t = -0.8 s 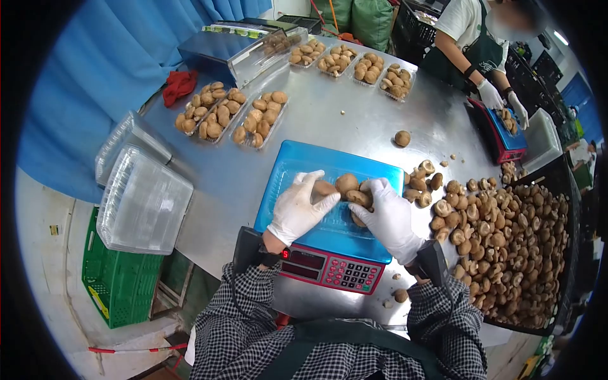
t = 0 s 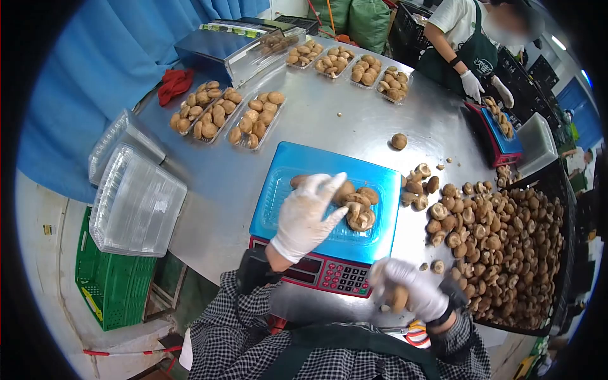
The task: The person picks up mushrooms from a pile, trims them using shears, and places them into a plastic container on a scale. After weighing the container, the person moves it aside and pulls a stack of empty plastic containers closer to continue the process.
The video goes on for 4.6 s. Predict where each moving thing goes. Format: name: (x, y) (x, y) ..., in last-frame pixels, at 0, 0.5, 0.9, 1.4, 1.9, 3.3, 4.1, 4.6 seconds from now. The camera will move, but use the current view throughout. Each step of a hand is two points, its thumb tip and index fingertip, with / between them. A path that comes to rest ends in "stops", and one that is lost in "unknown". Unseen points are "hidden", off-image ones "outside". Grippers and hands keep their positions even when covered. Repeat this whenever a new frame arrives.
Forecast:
round brown mushroom: (397, 297) (389, 339) (391, 343) (405, 247) (370, 223) (366, 220) stops
small brown mushroom: (356, 200) (334, 217) (331, 220) (328, 222) (311, 230) (394, 302) stops
wide brown mushroom: (360, 218) (360, 218) (367, 218) (353, 210) (343, 225) (446, 325) (413, 300) (413, 300)
pair of brown mushrooms: hidden hidden hidden hidden hidden (485, 294) (457, 275) (461, 262)
left hand: (343, 206)/(338, 173) (326, 204)/(337, 197) (367, 235)/(365, 212) (352, 226)/(351, 206) (335, 228)/(334, 216) (452, 338)/(477, 313) (452, 285)/(459, 268) (459, 250)/(463, 252)
right hand: (390, 264)/(373, 278) (393, 329)/(374, 329) (392, 354)/(374, 336) (393, 254)/(402, 229) (362, 235)/(378, 207) (463, 335)/(464, 316) (463, 307)/(474, 295) (474, 272)/(476, 267)

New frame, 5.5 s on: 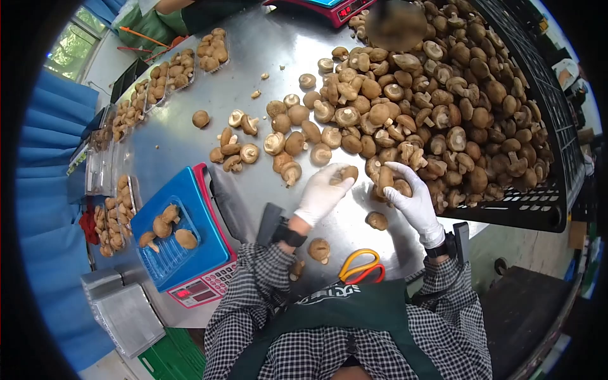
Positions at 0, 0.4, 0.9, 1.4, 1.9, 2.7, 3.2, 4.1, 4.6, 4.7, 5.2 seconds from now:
pair of brown mushrooms: (344, 176) (254, 240) (156, 259) (166, 253) (143, 273) (145, 257) stops
brown mushrooms: (389, 182) (336, 198) (174, 254) (171, 243) (153, 251) (158, 258) stops
large thick-stemmed mushroom: hidden hidden hidden hidden hidden hidden hidden (305, 131) (262, 160) (255, 176) (237, 221)
left hand: (352, 184)/(350, 168) (242, 233)/(258, 215) (154, 262)/(150, 251) (165, 254)/(168, 245) (149, 274)/(141, 259) (150, 257)/(138, 246) (139, 266)/(128, 253) (321, 139)/(303, 118) (261, 167)/(246, 150) (246, 186)/(245, 164) (212, 220)/(237, 196)
right hand: (384, 191)/(388, 166) (330, 214)/(328, 180) (174, 265)/(155, 245) (170, 252)/(156, 233) (159, 261)/(139, 243) (168, 271)/(155, 260) (167, 273)/(163, 258) (350, 178)/(353, 166) (302, 124)/(291, 103) (302, 125)/(292, 105) (291, 130)/(293, 101)

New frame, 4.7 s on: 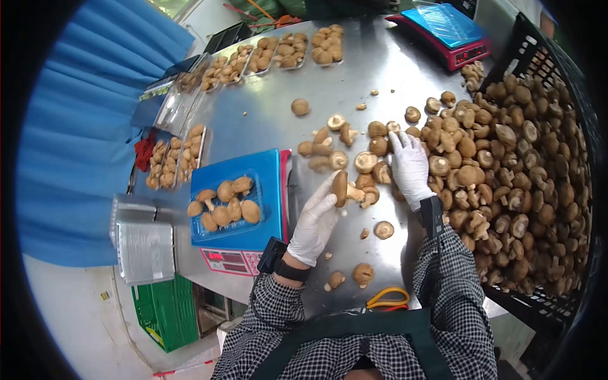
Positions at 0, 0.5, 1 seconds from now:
large thick-stemmed mushroom: (345, 189) (315, 225) (244, 239)
brown mushroom: hidden (409, 144) (390, 164)
left hand: (335, 196)/(337, 173) (293, 215)/(323, 202) (228, 240)/(247, 217)
right hand: (396, 155)/(394, 133) (387, 157)/(399, 132) (391, 187)/(391, 142)

